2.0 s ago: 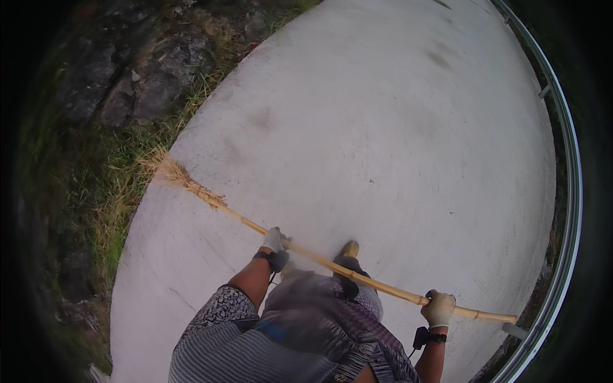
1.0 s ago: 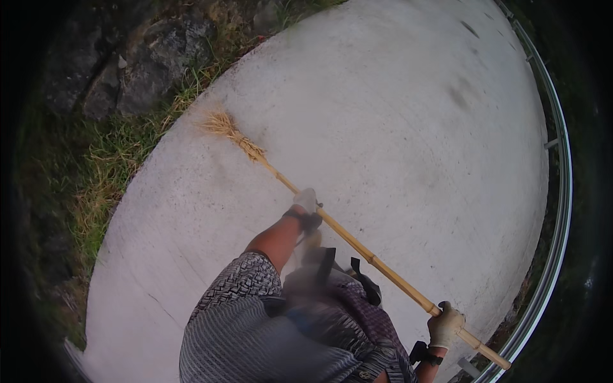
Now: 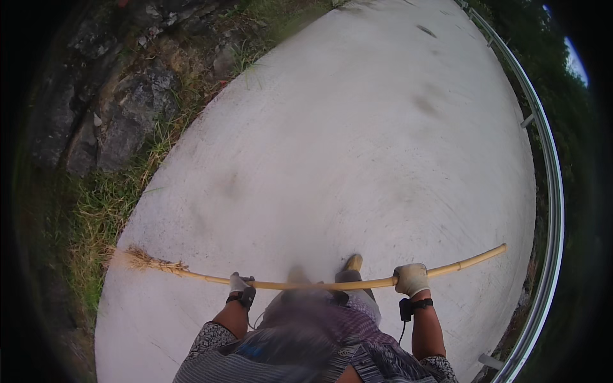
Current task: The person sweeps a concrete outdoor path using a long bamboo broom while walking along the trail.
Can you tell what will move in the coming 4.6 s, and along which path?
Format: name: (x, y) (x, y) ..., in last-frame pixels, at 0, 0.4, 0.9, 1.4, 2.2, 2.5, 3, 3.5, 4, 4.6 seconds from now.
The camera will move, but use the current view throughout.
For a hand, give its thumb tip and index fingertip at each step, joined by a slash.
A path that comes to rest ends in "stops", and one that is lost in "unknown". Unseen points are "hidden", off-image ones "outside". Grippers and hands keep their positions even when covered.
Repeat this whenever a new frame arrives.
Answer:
long bamboo broom: (306, 286) (311, 285) (323, 287) (350, 278) (385, 245) (393, 227) (416, 169) (438, 170) (432, 133) (418, 102)
left hand: (233, 273)/(242, 277) (236, 277)/(240, 282) (276, 223)/(277, 229) (303, 217)/(303, 223) (300, 236)/(303, 239) (322, 196)/(324, 200) (375, 131)/(376, 134) (372, 152)/(375, 156) (384, 141)/(380, 139) (382, 84)/(383, 87)
right hand: (400, 281)/(399, 279) (393, 275)/(395, 272) (388, 341)/(391, 340) (410, 334)/(411, 331) (460, 238)/(462, 237) (466, 245)/(468, 245) (473, 224)/(473, 225) (494, 182)/(494, 181) (484, 130)/(484, 129) (477, 133)/(477, 134)

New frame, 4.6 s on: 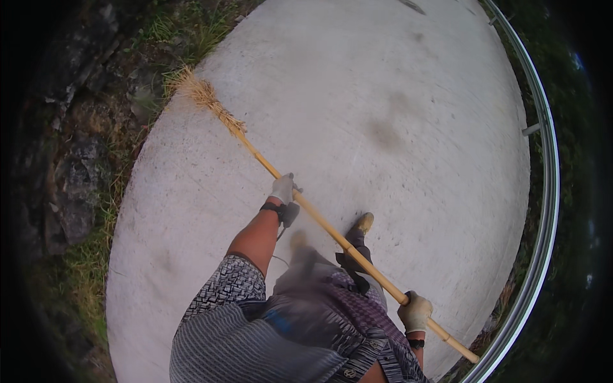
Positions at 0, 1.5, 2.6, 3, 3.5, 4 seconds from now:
long bamboo broom: (330, 230) (394, 148) (443, 113) (450, 73) (414, 49) (423, 90)
left hand: (291, 175)/(293, 178) (331, 119)/(333, 123) (400, 111)/(401, 117) (417, 63)/(418, 66) (381, 27)/(382, 29) (354, 88)/(360, 91)
right hand: (406, 302)/(407, 301) (469, 177)/(469, 177) (501, 108)/(500, 106) (521, 91)/(519, 88) (490, 106)/(489, 105) (482, 95)/(480, 95)

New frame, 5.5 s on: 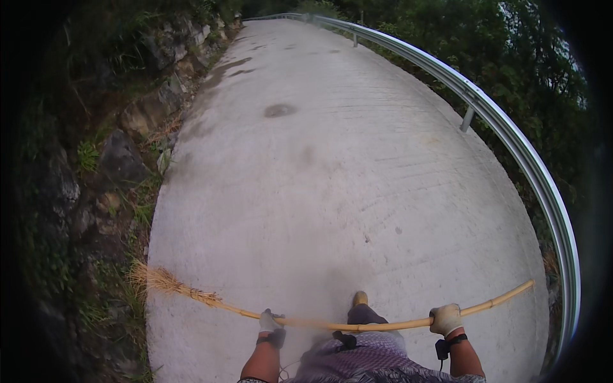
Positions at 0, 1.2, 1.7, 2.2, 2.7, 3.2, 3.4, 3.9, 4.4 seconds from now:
long bamboo broom: (337, 327) (342, 251) (319, 207) (325, 186) (305, 172) (280, 156) (267, 136) (268, 146) (256, 159)
left hand: (267, 309)/(270, 313) (282, 270)/(283, 273) (262, 210)/(264, 213) (272, 223)/(275, 225) (276, 229)/(277, 233) (250, 182)/(252, 185) (240, 147)/(243, 149) (235, 163)/(239, 166) (233, 214)/(238, 212)
right hand: (436, 322)/(436, 319) (415, 203)/(414, 200) (395, 190)/(394, 188) (375, 139)/(374, 139) (328, 114)/(325, 113) (328, 110)/(327, 111) (326, 110)/(325, 111) (319, 113)/(318, 113) (269, 113)/(267, 113)

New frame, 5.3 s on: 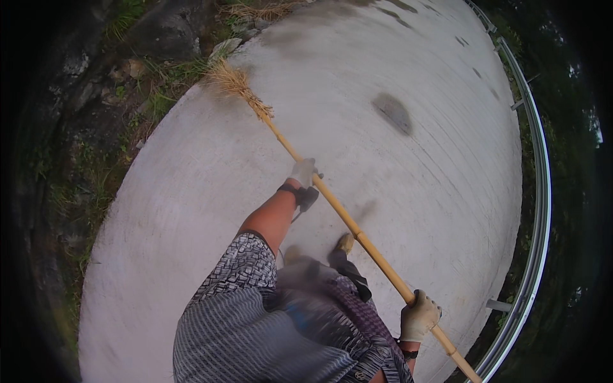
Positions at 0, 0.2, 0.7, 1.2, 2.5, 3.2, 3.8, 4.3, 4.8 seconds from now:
long bamboo broom: (342, 212) (357, 240) (359, 257) (382, 230) (418, 141) (421, 102) (416, 69) (429, 70) (429, 59)
left hand: (312, 161)/(314, 165) (333, 186)/(334, 189) (297, 211)/(298, 217) (296, 227)/(298, 231) (362, 114)/(364, 116) (357, 113)/(359, 115) (367, 54)/(369, 56) (381, 58)/(383, 60) (386, 63)/(387, 64)
right hand: (417, 302)/(417, 299) (417, 332)/(416, 331) (432, 291)/(432, 290) (460, 213)/(461, 210) (476, 171)/(475, 170) (467, 87)/(467, 86) (466, 87)/(466, 87) (471, 82)/(471, 82) (464, 55)/(464, 54)

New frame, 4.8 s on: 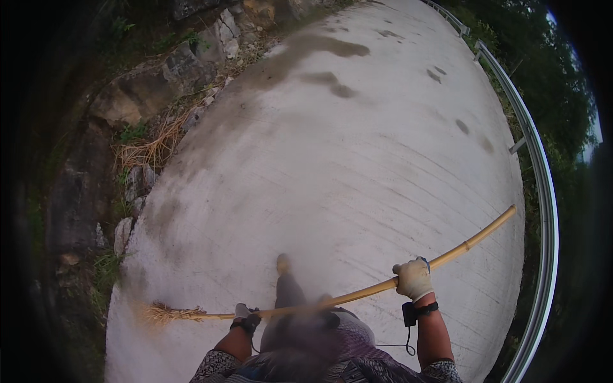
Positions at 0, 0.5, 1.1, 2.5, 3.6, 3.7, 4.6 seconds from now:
long bamboo broom: (308, 307) (298, 238) (299, 234) (329, 217) (367, 157) (366, 147) (396, 122)
left hand: (247, 303)/(248, 307) (249, 209)/(252, 213) (243, 215)/(246, 217) (274, 175)/(274, 179) (307, 165)/(306, 166) (308, 141)/(310, 145) (334, 123)/(338, 125)
right hand: (400, 280)/(400, 277) (401, 265)/(400, 260) (412, 249)/(410, 247) (414, 265)/(414, 263) (445, 141)/(443, 139) (444, 148)/(443, 146) (451, 120)/(449, 119)

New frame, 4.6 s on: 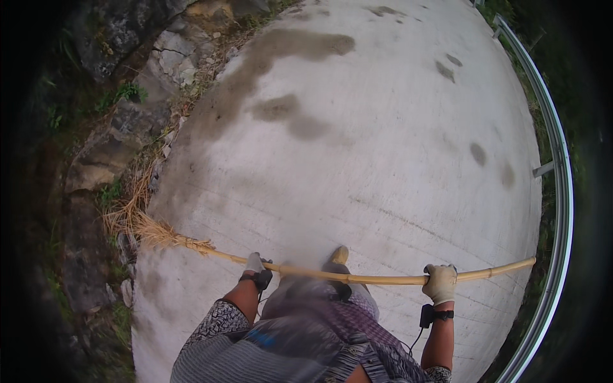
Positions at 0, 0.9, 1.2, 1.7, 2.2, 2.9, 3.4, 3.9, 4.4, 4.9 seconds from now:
long bamboo broom: (330, 276) (343, 193) (348, 167) (383, 154) (393, 122) (366, 51) (376, 76) (362, 88) (363, 70) (384, 65)
left hand: (257, 255)/(261, 258) (283, 180)/(283, 185) (287, 139)/(288, 142) (309, 144)/(312, 148) (337, 152)/(334, 157) (334, 42)/(336, 46) (328, 75)/(330, 79) (314, 115)/(314, 121) (327, 72)/(329, 76) (357, 52)/(358, 55)
right hand: (428, 278)/(427, 273) (441, 194)/(440, 190) (439, 195)/(438, 193) (463, 161)/(461, 160) (455, 88)/(451, 86) (450, 73)/(447, 72) (450, 81)/(448, 80) (410, 56)/(408, 55) (433, 66)/(431, 65) (448, 94)/(448, 94)

